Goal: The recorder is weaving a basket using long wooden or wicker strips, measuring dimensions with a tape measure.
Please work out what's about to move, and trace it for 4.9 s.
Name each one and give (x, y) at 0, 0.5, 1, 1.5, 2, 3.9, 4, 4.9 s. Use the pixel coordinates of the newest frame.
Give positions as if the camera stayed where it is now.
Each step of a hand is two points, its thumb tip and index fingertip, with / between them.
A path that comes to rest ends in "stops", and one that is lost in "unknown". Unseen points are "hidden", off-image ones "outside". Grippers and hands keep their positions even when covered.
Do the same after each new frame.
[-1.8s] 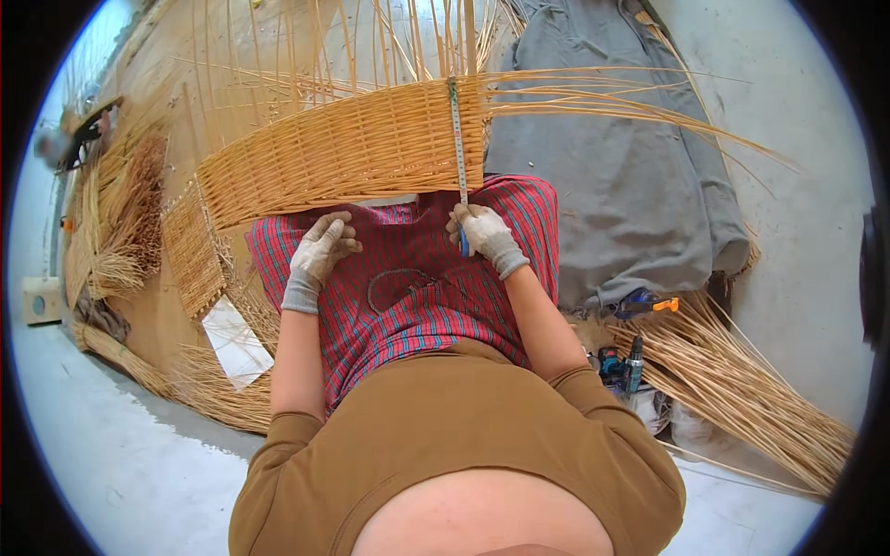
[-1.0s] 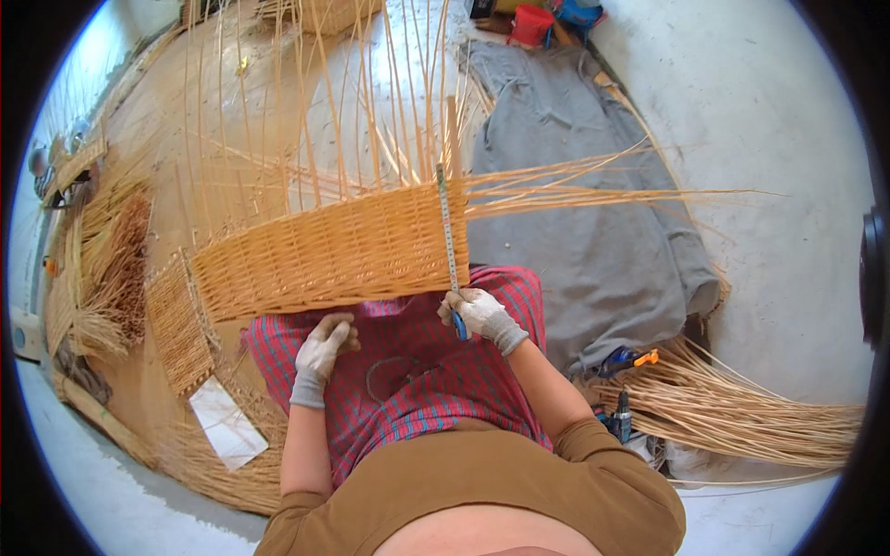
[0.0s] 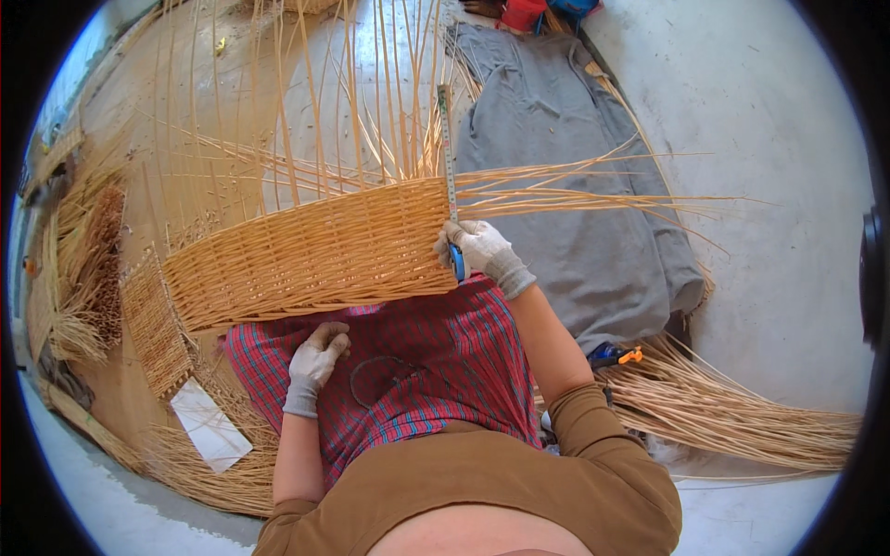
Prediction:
unfinished wicker basket: (317, 253) (320, 252) (313, 248) (249, 207) (288, 213) (320, 250) (318, 253) (296, 227)
white and blue tape measure: (456, 261) (454, 263) (478, 360) (519, 352) (484, 346) (430, 162) (430, 168) (380, 124)
left hand: (344, 338)/(345, 330) (343, 328)/(345, 321) (424, 186)/(404, 144) (75, 188)/(110, 153) (159, 147)/(206, 159) (184, 246)/(200, 257) (185, 255)/(202, 264) (158, 182)/(168, 193)
right hand: (444, 220)/(438, 241) (442, 225)/(437, 250) (481, 336)/(468, 337) (530, 326)/(512, 332) (491, 318)/(478, 316) (413, 143)/(421, 145) (415, 150)/(424, 152) (335, 90)/(352, 107)

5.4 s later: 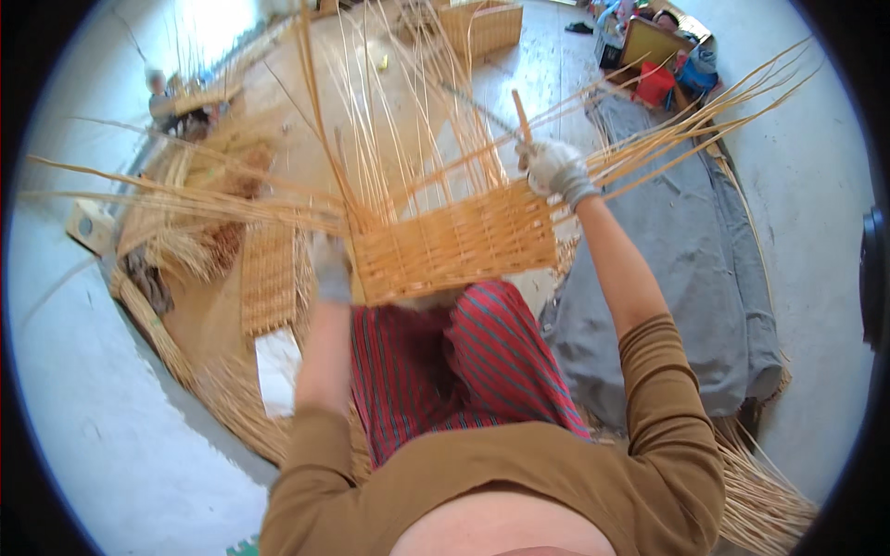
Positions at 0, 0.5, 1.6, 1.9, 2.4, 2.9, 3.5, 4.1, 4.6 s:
unfinished wicker basket: (452, 243) (455, 242) (456, 236) (459, 234) (464, 234) (479, 233) (463, 239) (465, 232) (465, 232)
white and blue tape measure: (540, 181) (530, 168) (531, 170) (535, 165) (551, 162) (562, 162) (550, 170) stops
left hand: (316, 218)/(322, 210) (454, 308)/(467, 300) (524, 306)/(532, 323) (530, 302)/(536, 316) (548, 299)/(554, 319) (561, 294)/(572, 308) (545, 290)/(558, 311) (543, 282)/(554, 300) (541, 281)/(544, 291)
right hand: (517, 155)/(526, 162) (509, 142)/(517, 156) (510, 141)/(518, 159) (522, 147)/(520, 151) (528, 134)/(534, 146) (532, 132)/(538, 147) (523, 140)/(530, 153) (531, 148)/(529, 145) (522, 134)/(529, 149)

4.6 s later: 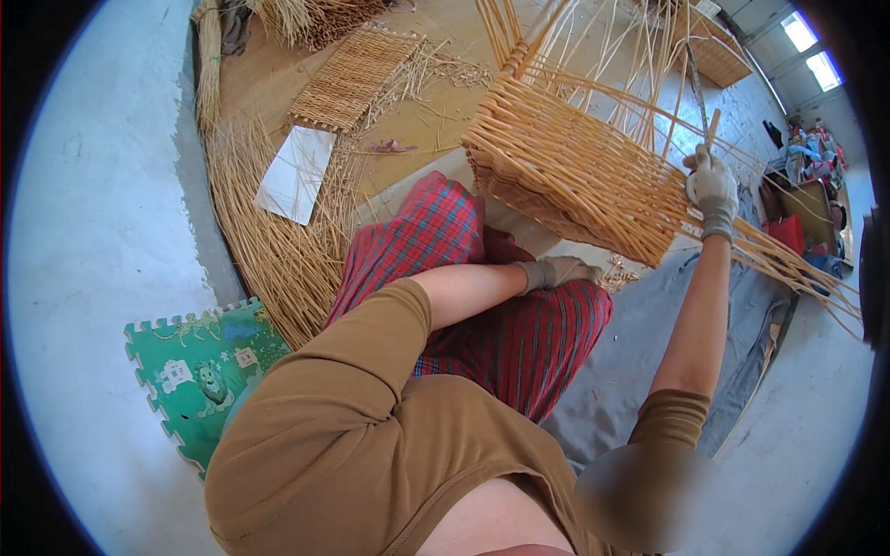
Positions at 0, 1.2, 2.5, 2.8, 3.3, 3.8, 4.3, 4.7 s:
unfinished wicker basket: (577, 170) (574, 174) (549, 184) (532, 199) (521, 218) stops
white and blue tape measure: (694, 188) (694, 186) hidden hidden hidden (635, 240) (628, 229) (628, 255)
left hand: (601, 272)/(590, 283) (587, 248)/(578, 268) (462, 121)/(445, 106) (426, 182)/(419, 171) (427, 224)/(420, 208) (459, 205)/(428, 167) (456, 209)/(421, 169) (438, 214)/(427, 184)
right hand: (698, 145)/(688, 162) (698, 145)/(689, 162) (674, 205)/(668, 215) (658, 205)/(656, 213) (623, 247)/(627, 245) (664, 209)/(637, 214) (651, 202)/(633, 204) (650, 238)/(631, 237)

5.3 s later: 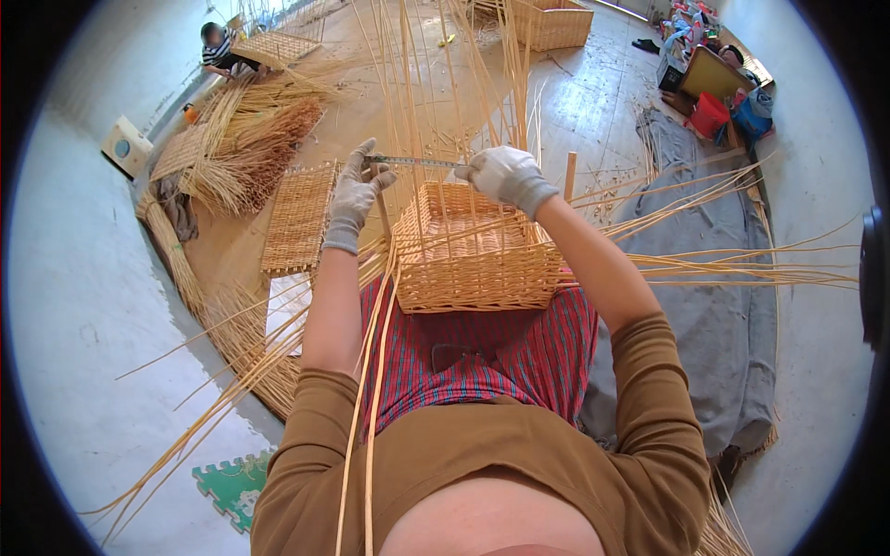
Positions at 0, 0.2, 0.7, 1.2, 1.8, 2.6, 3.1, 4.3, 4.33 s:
white and blue tape measure: (476, 172) (479, 169) (595, 168) (594, 169) (577, 262) (537, 390) stops
left hand: (386, 170)/(375, 147) (375, 161)/(378, 153) (365, 162)/(368, 154) (368, 165)/(371, 157) (378, 295)/(374, 286) (351, 253)/(357, 241) (426, 274)/(401, 257) stops
right hand: (461, 169)/(479, 177) (468, 170)/(485, 177) (582, 160)/(578, 157) (592, 168)/(568, 153) (495, 386)/(492, 375) (465, 254)/(465, 272) (499, 254)/(494, 249) (471, 221)/(468, 225) (476, 224)/(472, 231)

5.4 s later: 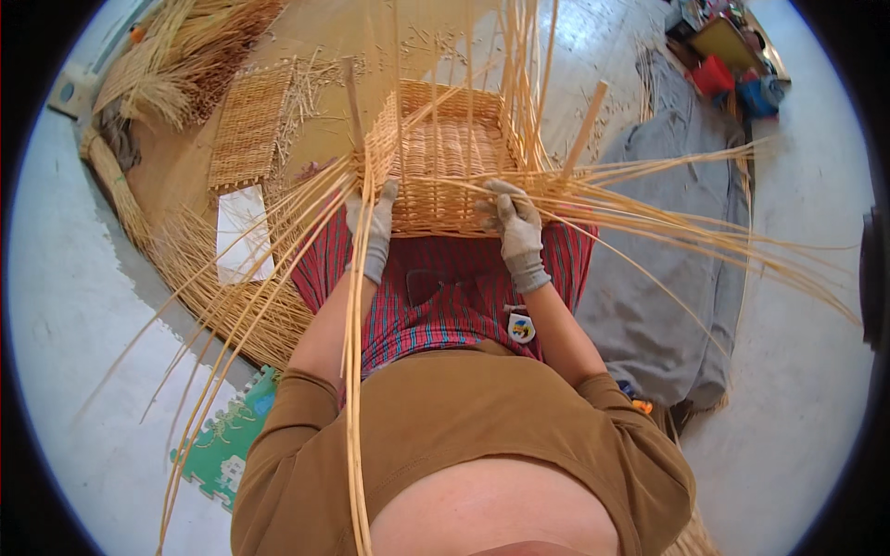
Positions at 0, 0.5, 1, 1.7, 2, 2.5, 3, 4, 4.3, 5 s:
unfinished wicker basket: (448, 167) (451, 158) (452, 156) (457, 168) (481, 174) (454, 167) stops
red-handled pruning shears: hidden hidden hidden hidden (504, 377) (499, 341) (485, 256) (471, 242) (470, 246) (468, 236)
long thin wicker strip: hidden hidden hidden hidden (637, 275) (580, 296) (595, 301) (586, 304) (595, 298) (597, 301)
left hand: (391, 185)/(365, 176) (446, 181)/(455, 172) (425, 185)/(436, 173) (452, 196)/(461, 185) (507, 216)/(525, 207) (547, 292)/(568, 271) (555, 299)/(573, 277) (503, 273)/(495, 264) (556, 297)/(574, 278) (557, 288)/(574, 266)
right hand: (500, 188)/(496, 173) (490, 181)/(480, 175) (463, 157)/(450, 161) (596, 284)/(591, 266) (525, 354)/(531, 353) (520, 358)/(524, 358) (474, 298)/(470, 285) (461, 267)/(455, 246) (458, 267)/(453, 244) (454, 262)/(455, 248)

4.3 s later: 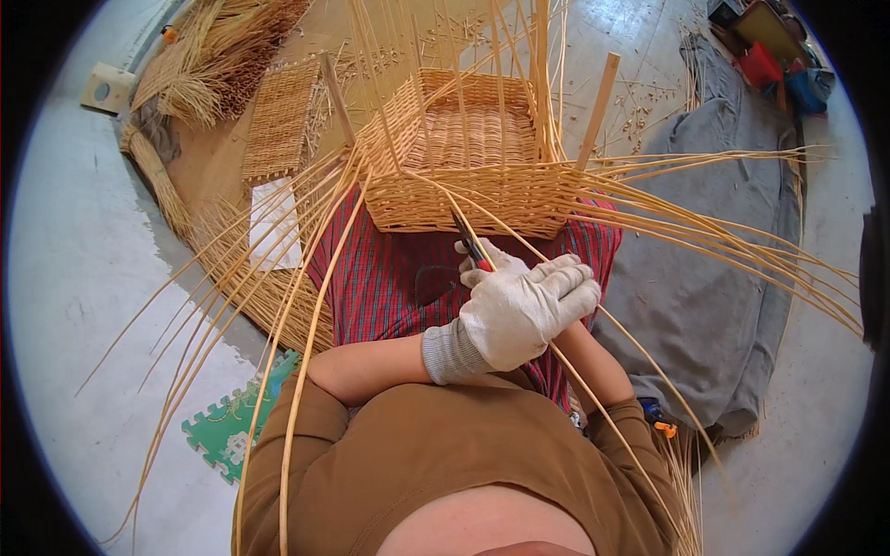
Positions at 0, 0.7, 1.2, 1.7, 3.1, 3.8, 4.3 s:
red-handled pruning shears: (471, 246) (469, 235) (471, 221) (505, 243) hidden hidden hidden
left hand: (561, 309)/(583, 289) (562, 299)/(583, 275) (550, 323)/(584, 288) (571, 317)/(604, 296) (461, 153)/(458, 150) (453, 147)/(450, 162) (516, 192)/(522, 142)
right hand: (465, 266)/(463, 241) (460, 262)/(465, 245) (456, 236)/(457, 223) (505, 266)/(498, 249) (527, 152)/(521, 148) (457, 82)/(459, 30) (550, 114)/(558, 86)

